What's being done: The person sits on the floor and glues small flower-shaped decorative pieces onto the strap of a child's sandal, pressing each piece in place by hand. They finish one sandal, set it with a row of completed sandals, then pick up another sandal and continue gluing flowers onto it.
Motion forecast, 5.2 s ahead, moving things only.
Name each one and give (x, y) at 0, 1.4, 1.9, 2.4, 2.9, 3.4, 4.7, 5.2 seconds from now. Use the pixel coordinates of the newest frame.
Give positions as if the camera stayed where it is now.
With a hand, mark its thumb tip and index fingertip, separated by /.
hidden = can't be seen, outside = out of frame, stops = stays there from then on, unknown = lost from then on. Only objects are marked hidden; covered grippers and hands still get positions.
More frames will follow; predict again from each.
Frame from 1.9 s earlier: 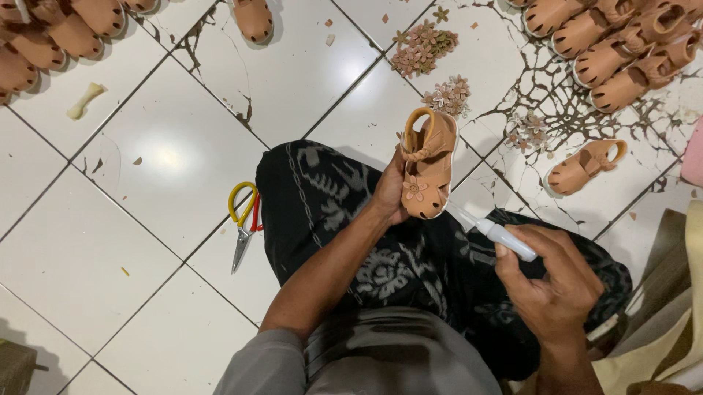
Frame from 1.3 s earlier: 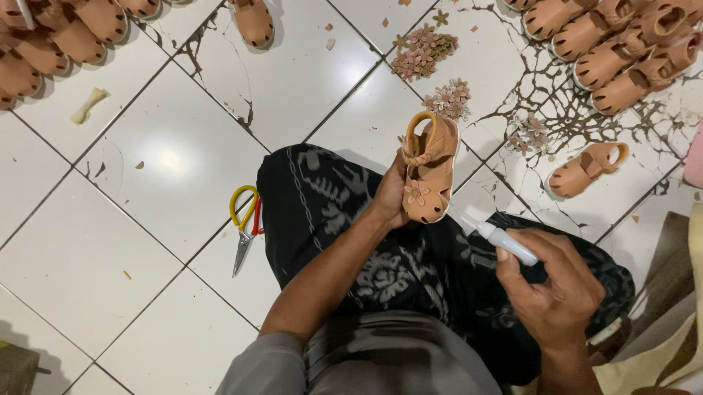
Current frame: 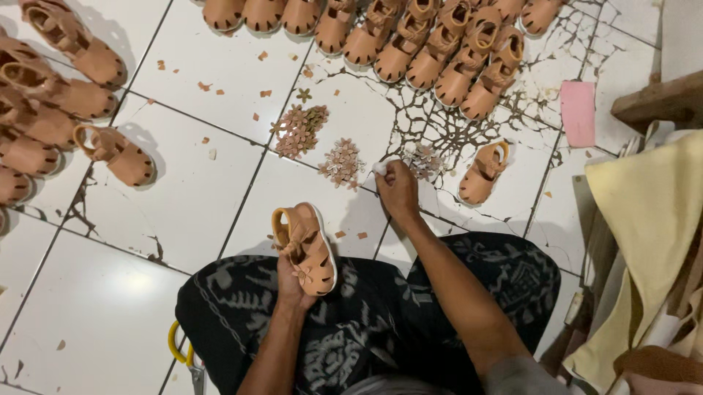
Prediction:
tan child's sandal: (306, 249) (309, 237) (308, 230) (320, 229) (321, 225) (308, 235) (329, 225) (334, 226)
pink flower piece: hidden hidden (354, 187) (349, 187) (360, 205) (352, 204) stops
left hand: (291, 241)/(310, 234) (287, 229)/(311, 220) (285, 225)/(309, 213) (290, 224)/(317, 212) (292, 219)/(319, 208) (282, 231)/(308, 218) (300, 216)/(329, 204) (307, 218)/(328, 205)
right hand: (372, 171)/(381, 164) (427, 182)/(429, 179) (369, 191)/(376, 181) (365, 179)/(374, 178) (374, 194)/(375, 190) (386, 184)/(387, 182) (356, 241)/(356, 243) (351, 250)/(353, 249)

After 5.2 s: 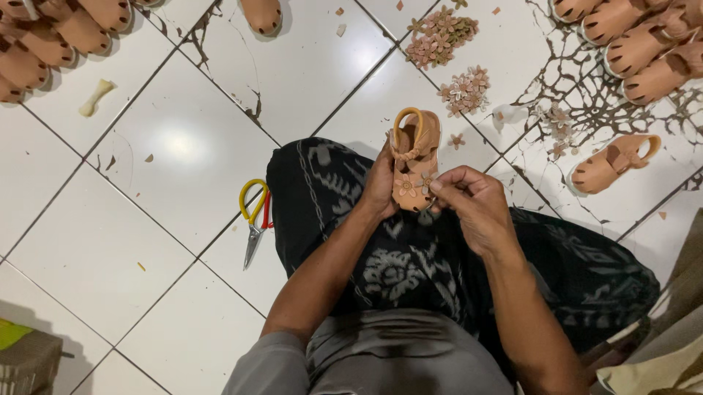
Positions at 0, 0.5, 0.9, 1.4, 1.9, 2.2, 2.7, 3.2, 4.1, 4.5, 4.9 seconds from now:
tan child's sandal: (415, 159) (416, 161) (418, 166) (430, 174) (434, 195) (451, 185) (449, 196) (416, 211) (399, 195) (400, 184) (406, 177)
olive-brown flower piece: (425, 182) (424, 184) (430, 181) (437, 193) (432, 211) (434, 210) (439, 214) (420, 230) (404, 218) (419, 211) (432, 200)
left hand: (393, 140)/(417, 136) (395, 141)/(416, 135) (395, 137)/(426, 145) (417, 138)/(441, 158) (425, 154)/(428, 156) (432, 211)/(434, 194) (432, 207)/(429, 199) (414, 179)/(422, 195) (388, 154)/(424, 181) (376, 149)/(415, 163) (379, 149)/(413, 151)
right hand: (434, 185)/(436, 185) (433, 186)/(435, 186) (431, 188)/(445, 177) (438, 203)/(440, 181) (431, 216)/(426, 212) (442, 212)/(433, 202) (438, 223)/(430, 215) (420, 240)/(414, 236) (436, 234)/(440, 217) (420, 225)/(431, 217) (440, 215)/(442, 194)

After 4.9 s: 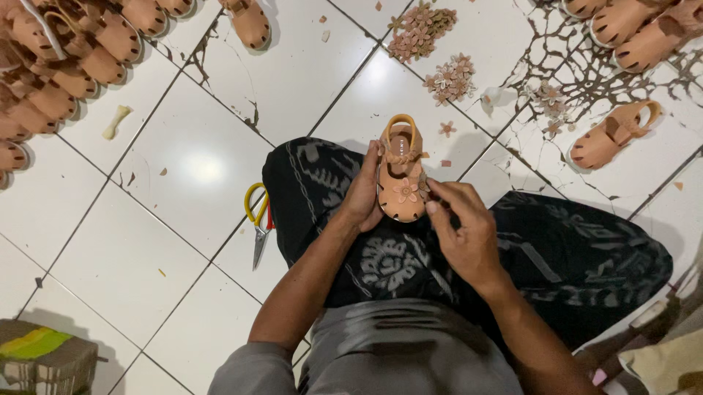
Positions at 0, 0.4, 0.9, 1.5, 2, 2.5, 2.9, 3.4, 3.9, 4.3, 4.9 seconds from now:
tan child's sandal: (402, 170) (393, 163) (385, 154) (390, 154) (399, 155) (390, 152) (383, 158) (385, 161) (385, 157) (393, 156) (391, 162)
small white glue bottle: (494, 100) (494, 100) (497, 105) (505, 138) (512, 173) (519, 200) (506, 203) (492, 203) (508, 138) (498, 107) (498, 106)
olive-brown flower piece: (423, 188) (414, 175) (404, 164) (415, 165) (424, 164) (417, 156) (408, 167) (408, 172) (408, 171) (415, 165) (410, 174)
left hand: (372, 144)/(408, 145) (362, 140)/(403, 145) (358, 133)/(395, 139) (359, 136)/(391, 130) (369, 153)/(401, 150) (366, 158)/(388, 140) (357, 161)/(392, 141) (360, 162)/(396, 143) (362, 156)/(396, 148) (368, 153)/(398, 149) (362, 144)/(400, 143)
right hand: (433, 202)/(432, 180) (478, 160)/(486, 147) (483, 107)/(502, 106) (496, 142)/(506, 141) (512, 176)/(506, 165) (523, 206)/(521, 189) (512, 206)/(505, 192) (498, 207)/(492, 194) (500, 147)/(506, 139) (489, 105)/(505, 104) (417, 178)/(420, 159)

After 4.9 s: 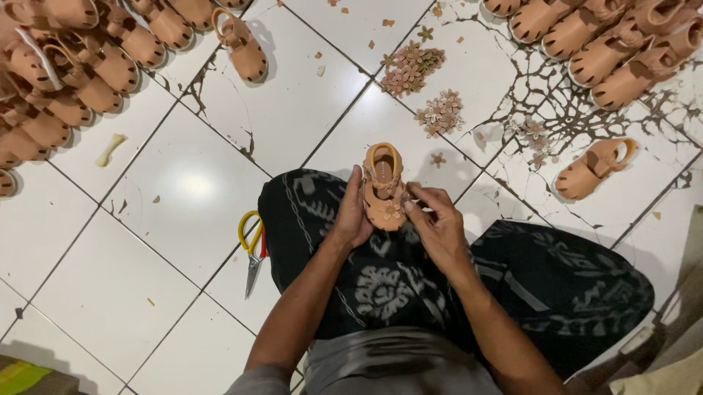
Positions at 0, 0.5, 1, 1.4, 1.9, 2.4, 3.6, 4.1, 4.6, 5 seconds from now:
tan child's sandal: (384, 188) (382, 190) (387, 195) (387, 193) (374, 183) (372, 189) (400, 172) stops
small white glue bottle: (487, 137) (487, 137) (487, 137) (487, 137) (487, 137) (487, 137) (450, 227) (446, 223) stops
olive-brown flower piece: (403, 202) (396, 206) (402, 211) (401, 210) (397, 240) (453, 175) stops
left hand: (356, 171)/(393, 170) (358, 168)/(394, 172) (360, 172)/(397, 176) (362, 170)/(400, 176) (350, 166)/(389, 171) (350, 172)/(387, 174) (377, 161)/(404, 158) stops
right hand: (410, 205)/(412, 186) (400, 206)/(402, 206) (407, 213)/(413, 202) (406, 211)/(407, 209) (402, 237)/(408, 237) (464, 171)/(474, 162) (468, 232)/(478, 215) (466, 229)/(474, 212) stops

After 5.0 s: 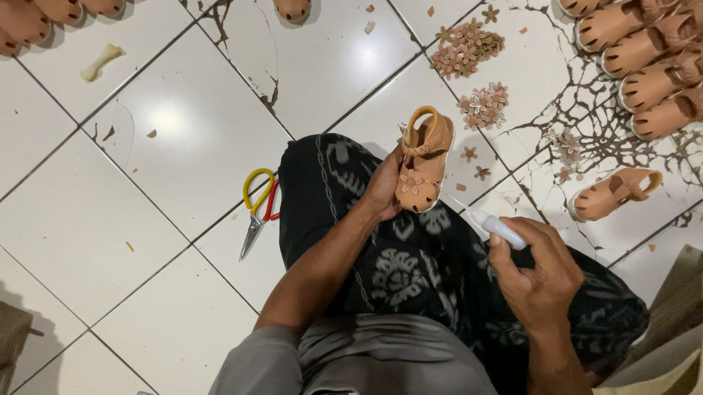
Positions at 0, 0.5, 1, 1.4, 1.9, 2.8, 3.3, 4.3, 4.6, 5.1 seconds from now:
tan child's sandal: (423, 160) (417, 161) (387, 171) (385, 175) (401, 167) (415, 159) (417, 161) (418, 172) (420, 182) (425, 197)
small white glue bottle: (498, 228) (495, 230) (529, 132) (528, 111) stops
pink flower piece: (469, 154) (469, 154) (469, 154) (469, 154) (470, 155) (437, 194) (439, 182) (447, 185) (436, 200) (435, 218)
left hand: (400, 142)/(429, 146) (395, 144)/(421, 147) (378, 157)/(395, 157) (374, 161)/(392, 162) (385, 148)/(409, 154) (394, 138)/(423, 143) (395, 138)/(423, 145) (401, 145)/(424, 154) (412, 151)/(430, 165) (424, 165)/(435, 187)
right hand: (494, 232)/(506, 216) (488, 235)/(499, 220) (507, 135)/(517, 136) (498, 129)/(515, 122) (467, 154)/(472, 152) (442, 196)/(439, 194) (437, 188)/(434, 189) (429, 195)/(439, 176) (423, 208)/(422, 202) (423, 224)/(417, 224)

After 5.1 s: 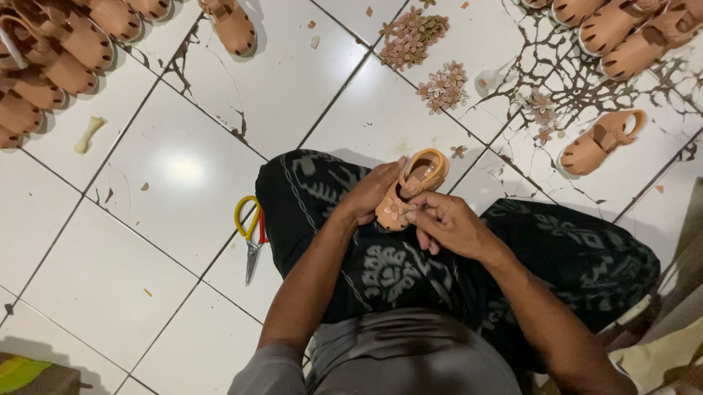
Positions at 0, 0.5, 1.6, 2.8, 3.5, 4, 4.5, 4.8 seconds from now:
tan child's sandal: (411, 190) (408, 200) (386, 161) (400, 163) stops
small white glue bottle: (488, 82) (488, 82) (488, 82) (519, 213) (486, 214) (486, 212) stops
pink flower piece: (409, 210) (400, 220) (404, 176) (429, 148) stops
left hand: (403, 159)/(421, 177) (402, 169)/(421, 182) (360, 144)/(395, 139) (390, 185)/(380, 141) (398, 183)/(385, 139) stops
right hand: (412, 216)/(407, 218) (404, 227)/(401, 228) (438, 191)/(442, 169) (522, 215)/(517, 200) (490, 215)/(502, 200) (487, 214)/(499, 198) stops

